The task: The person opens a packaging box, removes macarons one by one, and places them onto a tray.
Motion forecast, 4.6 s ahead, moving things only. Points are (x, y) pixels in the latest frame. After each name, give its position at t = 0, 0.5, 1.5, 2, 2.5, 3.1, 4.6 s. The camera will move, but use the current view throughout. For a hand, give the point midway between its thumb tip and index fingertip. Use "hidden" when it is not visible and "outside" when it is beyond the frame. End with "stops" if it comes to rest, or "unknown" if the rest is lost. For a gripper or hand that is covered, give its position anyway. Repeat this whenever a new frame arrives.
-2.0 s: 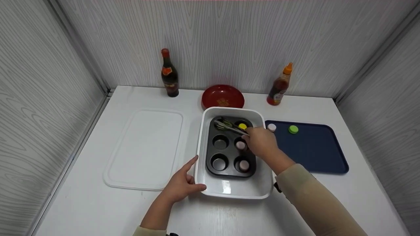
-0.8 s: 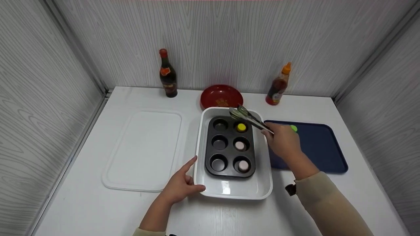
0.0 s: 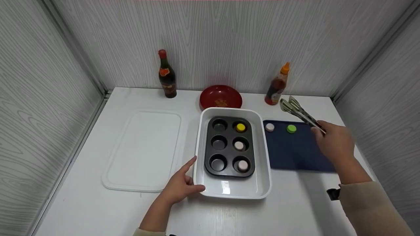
metal tongs: (304, 115) (326, 123) (332, 135) (334, 133) (326, 129) (305, 133) (266, 166)
green macaron: (289, 105) (312, 114) (318, 128) stops
right hand: (311, 122) (332, 130) (337, 141) (340, 139) (334, 137) (311, 142) (275, 171)

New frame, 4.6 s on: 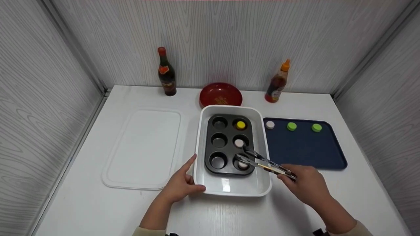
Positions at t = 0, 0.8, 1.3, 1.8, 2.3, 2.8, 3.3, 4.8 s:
metal tongs: (266, 164) (264, 167) (262, 167) (264, 167) (265, 164) (269, 160) (279, 154) (296, 165)
pink macaron: (243, 164) (243, 164) (242, 162) (242, 162) (242, 157) (244, 151) (256, 142) (277, 155)
right hand: (276, 169) (272, 171) (271, 171) (272, 172) (275, 168) (280, 167) (292, 162) (305, 173)

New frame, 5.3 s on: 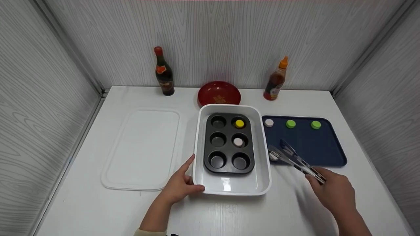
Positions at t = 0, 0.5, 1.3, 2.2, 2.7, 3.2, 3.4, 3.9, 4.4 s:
metal tongs: (298, 163) (294, 149) (258, 145) (256, 147) (254, 146) (256, 148) (257, 148) (265, 144) (286, 140)
pink macaron: (238, 142) (238, 142) (238, 142) (238, 142) (238, 141) (238, 140) (239, 139) (247, 133) (267, 125)
right hand: (307, 169) (303, 159) (269, 150) (264, 152) (263, 152) (265, 154) (265, 154) (274, 152) (295, 150)

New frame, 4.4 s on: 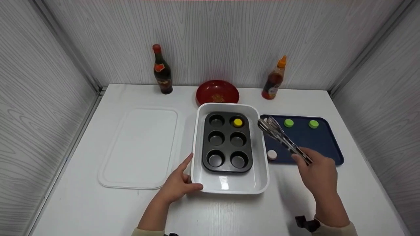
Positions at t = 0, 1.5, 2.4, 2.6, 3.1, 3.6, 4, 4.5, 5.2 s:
metal tongs: (284, 139) (317, 167) (304, 142) (292, 131) (259, 120) (250, 125) stops
pink macaron: (266, 124) (297, 153) stops
right hand: (293, 149) (326, 176) (312, 150) (300, 139) (268, 128) (257, 130) (257, 133) stops

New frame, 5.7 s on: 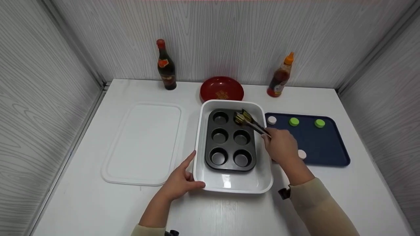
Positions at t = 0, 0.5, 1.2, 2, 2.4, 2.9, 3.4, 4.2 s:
metal tongs: (254, 124) (260, 123) (286, 121) (342, 128) (350, 137) (354, 151) (346, 165) (351, 167)
yellow macaron: (241, 117) (247, 115) (272, 109) (325, 113) (334, 121) (338, 137) (330, 152) (329, 155)
right hand: (260, 131) (267, 132) (295, 130) (351, 139) (359, 148) (363, 162) (355, 174) (360, 178)

